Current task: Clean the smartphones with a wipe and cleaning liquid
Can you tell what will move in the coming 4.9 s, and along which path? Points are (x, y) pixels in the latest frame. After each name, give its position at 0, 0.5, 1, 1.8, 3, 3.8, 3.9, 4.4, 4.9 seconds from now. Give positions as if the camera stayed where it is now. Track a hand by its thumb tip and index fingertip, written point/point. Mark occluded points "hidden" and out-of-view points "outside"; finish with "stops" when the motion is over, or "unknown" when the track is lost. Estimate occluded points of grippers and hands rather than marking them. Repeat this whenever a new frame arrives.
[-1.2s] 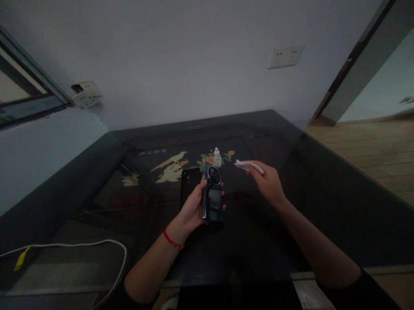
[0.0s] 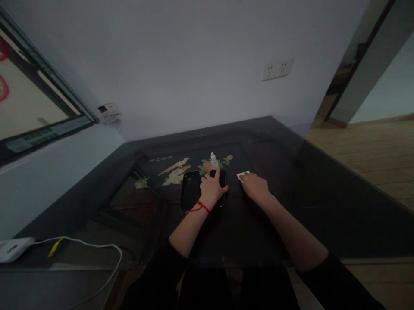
dark blue smartphone: (219, 189) (216, 188) (221, 187) (222, 184) (214, 185) (202, 181) (202, 181) (202, 182) (213, 192)
black phone case: (190, 190) (190, 190) (190, 190) (207, 194) (213, 188) (202, 182) (202, 182) (203, 183) (213, 193)
left hand: (228, 186)/(218, 169) (218, 178)/(211, 169) (217, 190)/(216, 179) (202, 187)/(206, 181) (215, 187)/(203, 175) (202, 179)/(192, 168) (202, 179)/(192, 168) (203, 179)/(191, 168) (214, 189)/(208, 172)
right hand: (241, 181)/(238, 180) (229, 181)/(227, 178) (224, 188)/(225, 178) (225, 181)/(228, 171) (220, 189)/(222, 178) (215, 201)/(214, 200) (215, 201)/(214, 200) (215, 200)/(215, 200) (226, 175)/(223, 174)

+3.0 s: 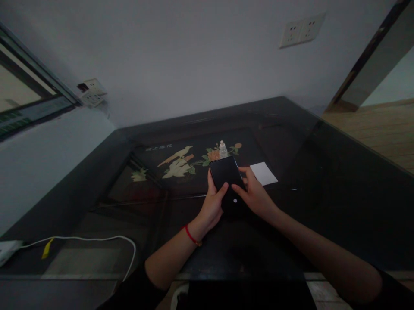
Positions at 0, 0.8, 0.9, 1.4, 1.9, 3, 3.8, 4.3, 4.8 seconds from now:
dark blue smartphone: (229, 183) (215, 178) (215, 178) (215, 179) (230, 193) (224, 187) stops
black phone case: (227, 186) (214, 180) (214, 180) (215, 180) (230, 193) (224, 187) stops
white wipe: (263, 174) (263, 174) (263, 174) (263, 174) (263, 174) (263, 174) (263, 174) (256, 176) (245, 183)
left hand: (227, 183)/(211, 167) (213, 174)/(197, 160) (213, 174)/(198, 160) (213, 174)/(197, 160) (228, 186)/(217, 165) (222, 181)/(217, 167) (223, 183)/(217, 174) (215, 182)/(211, 172) (215, 183)/(215, 171)
right hand: (233, 185)/(234, 171) (230, 200)/(226, 197) (230, 200)/(226, 198) (228, 199)/(227, 198) (242, 170)/(236, 167) (233, 186)/(232, 173) (233, 183)/(232, 178) (258, 176)/(256, 165) (244, 171)/(241, 164)

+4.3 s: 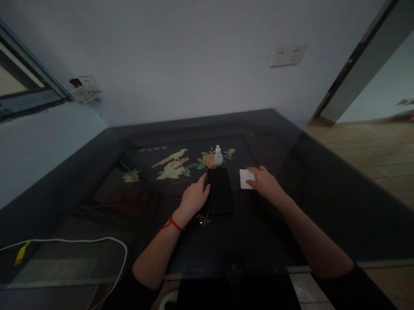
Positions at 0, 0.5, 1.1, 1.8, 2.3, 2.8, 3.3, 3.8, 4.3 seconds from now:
white wipe: (248, 179) (238, 185) stops
left hand: (210, 184)/(206, 174) (210, 185)/(210, 174) (210, 183)/(212, 173) (191, 169)/(193, 175) (193, 175)/(196, 175) (206, 181)/(201, 170) (208, 183)/(200, 169) (209, 181)/(201, 170) (211, 183)/(203, 170)
right hand: (249, 180)/(248, 169) (237, 174)/(235, 168) (218, 159)/(219, 155) (261, 164)/(270, 169) (238, 180)/(237, 175) (235, 184)/(232, 181) stops

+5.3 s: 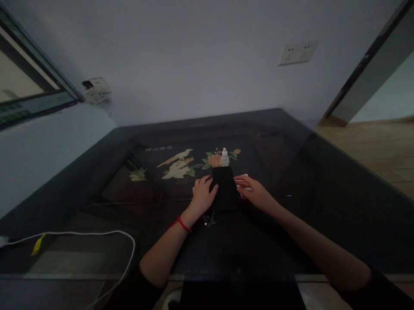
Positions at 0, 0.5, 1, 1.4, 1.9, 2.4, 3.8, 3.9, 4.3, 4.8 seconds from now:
dark blue smartphone: (226, 188) (224, 190) (221, 196) (220, 198) (222, 200) (220, 200) (220, 212) (219, 212) (219, 213) (225, 196)
black phone case: (226, 188) (224, 190) (221, 196) (220, 198) (222, 200) (220, 200) (220, 212) (219, 212) (220, 213) (225, 196)
left hand: (215, 185)/(216, 181) (219, 183)/(215, 176) (217, 183)/(219, 181) (220, 187)/(220, 185) (221, 190)/(217, 189) (221, 188)/(213, 190) (226, 199)/(219, 199) (225, 199)/(218, 199) (225, 199)/(219, 198) (220, 180)/(220, 188)
right hand: (237, 189)/(233, 181) (239, 183)/(236, 174) (243, 196)/(232, 191) (245, 208)/(231, 202) (243, 211)/(231, 202) (242, 211)/(232, 204) (244, 211)/(231, 204) (243, 210)/(231, 203) (244, 208)/(231, 202) (244, 180)/(237, 176)

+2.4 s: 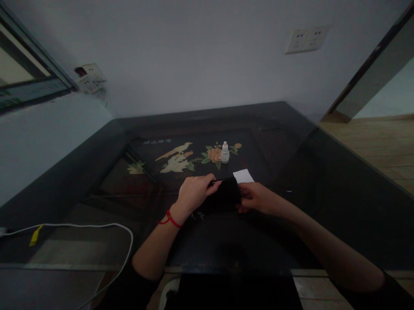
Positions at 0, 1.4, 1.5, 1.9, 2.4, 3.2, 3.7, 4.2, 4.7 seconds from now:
dark blue smartphone: (219, 195) (218, 207) (218, 207) (218, 208) (224, 192) (228, 191) (230, 192) (242, 183) (229, 186)
black phone case: (219, 195) (218, 207) (218, 207) (218, 208) (224, 192) (223, 188) (219, 180) (212, 184) (203, 185)
left hand: (220, 182)/(212, 185) (224, 194)/(218, 194) (224, 194)/(217, 193) (224, 194)/(218, 193) (219, 174)/(219, 182) (219, 175)/(236, 179) (214, 171)/(228, 175) (211, 177)/(209, 167) (202, 178)/(196, 171)
right hand: (241, 206)/(231, 198) (243, 206)/(230, 199) (242, 205)/(230, 198) (243, 203)/(230, 197) (245, 175)/(237, 171) (245, 175)/(238, 165) (242, 181)/(242, 171) (255, 162)/(254, 154) (232, 165)/(229, 161)

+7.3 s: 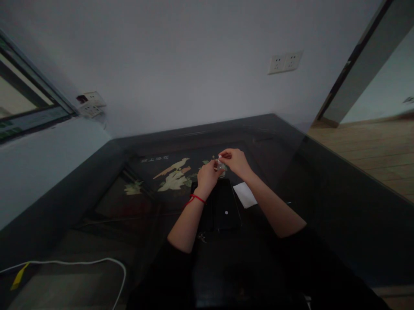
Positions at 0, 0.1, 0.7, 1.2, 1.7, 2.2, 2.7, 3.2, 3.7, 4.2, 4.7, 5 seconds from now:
white dropper cap: (220, 159) (220, 159) (219, 159) (226, 144) (252, 177) (250, 180) (250, 179) (229, 148) (220, 157) stops
right hand: (220, 159)/(217, 157) (219, 159)/(217, 157) (220, 158)/(218, 158) (228, 144)/(226, 142) (252, 174)/(252, 174) (250, 177)/(249, 178) (250, 177)/(249, 177) (232, 145)/(232, 144) (221, 155)/(219, 154) (219, 161)/(220, 160) stops

